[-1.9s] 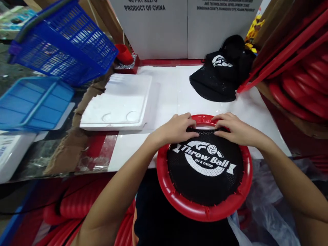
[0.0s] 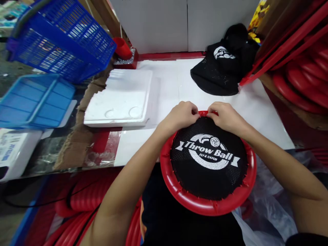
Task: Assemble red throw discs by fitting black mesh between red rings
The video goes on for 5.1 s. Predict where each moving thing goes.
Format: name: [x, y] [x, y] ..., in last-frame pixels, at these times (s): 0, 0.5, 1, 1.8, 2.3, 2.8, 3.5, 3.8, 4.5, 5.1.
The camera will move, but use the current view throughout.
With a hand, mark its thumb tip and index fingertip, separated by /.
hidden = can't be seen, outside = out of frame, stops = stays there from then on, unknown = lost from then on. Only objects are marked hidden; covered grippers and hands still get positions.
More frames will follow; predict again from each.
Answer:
red plastic ring with pegs: [208, 163] [208, 164] [203, 160] [204, 164] [207, 170] [211, 172] [213, 185] [218, 178] [222, 180] [217, 203]
black Throw Ball mesh: [208, 156] [210, 157] [207, 152] [205, 156] [211, 158] [224, 163] [223, 175] [225, 163] [229, 166] [222, 185]
smooth red plastic ring: [284, 49] [284, 49] [284, 49] [220, 71] [195, 191] [223, 167] [217, 194] [220, 181] [225, 185] [215, 215]
left hand: [198, 115]/[198, 119] [208, 139]/[210, 123] [214, 140]/[215, 123] [185, 191]/[179, 169] [185, 200]/[188, 174] [234, 223]/[215, 185] outside/[223, 204] [247, 233]/[222, 189] [251, 241]/[223, 192] outside/[216, 192]
right hand: [208, 114]/[209, 117] [220, 129]/[214, 124] [214, 121]/[210, 116] unknown

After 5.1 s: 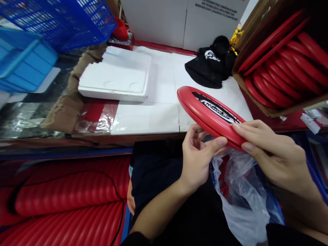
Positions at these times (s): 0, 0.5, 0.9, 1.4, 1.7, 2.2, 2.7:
red plastic ring with pegs: [213, 123] [212, 122] [211, 123] [211, 119] [198, 121] [186, 128] [188, 131]
black Throw Ball mesh: [216, 110] [216, 111] [215, 111] [211, 112] [198, 117] [187, 126] [189, 130]
smooth red plastic ring: [214, 116] [214, 116] [214, 116] [211, 115] [198, 119] [186, 126] [188, 129]
left hand: [227, 137]/[210, 126] [229, 141]/[212, 130] [230, 144]/[213, 131] [213, 137]/[204, 132] [193, 140]/[188, 145] [179, 152]/[173, 150] [171, 151]/[167, 150]
right hand: [242, 145]/[237, 126] [241, 148]/[235, 130] [241, 149]/[236, 132] [224, 151]/[211, 138] [208, 156]/[202, 147] [215, 143]/[213, 141] [225, 134]/[219, 134]

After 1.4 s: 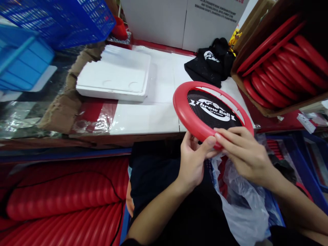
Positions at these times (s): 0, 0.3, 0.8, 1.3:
red plastic ring with pegs: [212, 119] [198, 121] [186, 128] [188, 131]
black Throw Ball mesh: [212, 112] [199, 117] [187, 126] [189, 130]
smooth red plastic ring: [213, 115] [198, 119] [186, 126] [188, 129]
left hand: [216, 136]/[205, 132] [194, 140]/[189, 145] [179, 152]/[173, 150] [171, 151]/[167, 150]
right hand: [225, 150]/[213, 137] [209, 155]/[203, 147] [215, 143]/[213, 141] [225, 134]/[219, 134]

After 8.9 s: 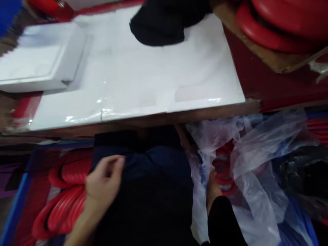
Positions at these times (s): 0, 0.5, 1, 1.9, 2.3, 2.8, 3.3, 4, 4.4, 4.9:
red plastic ring with pegs: hidden hidden [78, 97] [98, 98] stops
black Throw Ball mesh: hidden hidden hidden outside outside outside [48, 87] [45, 108] [32, 107] [44, 100]
white foam lid: [36, 56] [36, 56] [36, 56] [36, 56] [36, 56] [36, 56] [48, 30] [62, 40] [62, 40] [68, 49]
left hand: [123, 165]/[122, 160] [126, 93]/[146, 88] [50, 76]/[67, 77] [6, 65]/outside [70, 19]/outside outside [15, 65]/[43, 64] [36, 106]/[38, 103] [26, 108]/[24, 102] [28, 91]/[44, 87]

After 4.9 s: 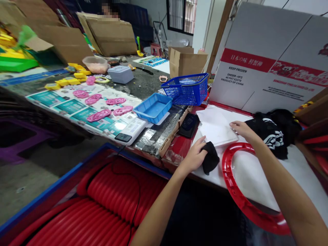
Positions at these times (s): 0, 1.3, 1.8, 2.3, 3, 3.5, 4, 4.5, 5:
red plastic ring with pegs: [259, 188] [259, 188] [259, 188] [259, 188] [259, 188] [259, 188] [259, 188] [245, 177] [239, 182]
black Throw Ball mesh: [210, 157] [272, 164] [254, 164] [247, 181] [258, 179] [279, 226] [267, 195] [266, 215] [246, 185]
white foam lid: [216, 126] [196, 123] stops
left hand: [206, 149]/[211, 149] [286, 153]/[288, 152] [277, 167]/[273, 166] [258, 170]/[256, 162] [227, 160]/[227, 150] [268, 194]/[263, 181] [279, 187]/[271, 178] [272, 218]/[264, 215] [255, 168]/[244, 165]

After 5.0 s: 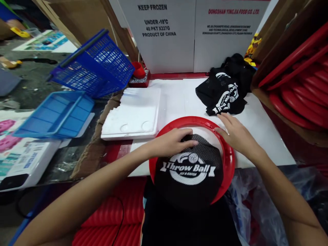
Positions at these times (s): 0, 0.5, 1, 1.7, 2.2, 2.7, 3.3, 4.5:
red plastic ring with pegs: [192, 163] [203, 157] [202, 155] [198, 161] [197, 160] [197, 161] [197, 153] [199, 142]
black Throw Ball mesh: [189, 169] [199, 159] [197, 156] [195, 149] [195, 147] [196, 146] [197, 144] [195, 139]
left hand: [197, 144]/[189, 145] [200, 141]/[196, 140] [190, 136]/[187, 135] [192, 123]/[192, 123] [189, 123]/[197, 121] [188, 124]/[196, 121] [200, 169]/[203, 157] [193, 165]/[197, 164]
right hand: [217, 131]/[216, 120] [211, 130]/[205, 123] [196, 132]/[195, 135] [200, 120]/[201, 124] [200, 117]/[201, 122] [201, 119]/[203, 122] [207, 162]/[204, 156] [210, 161]/[201, 165]

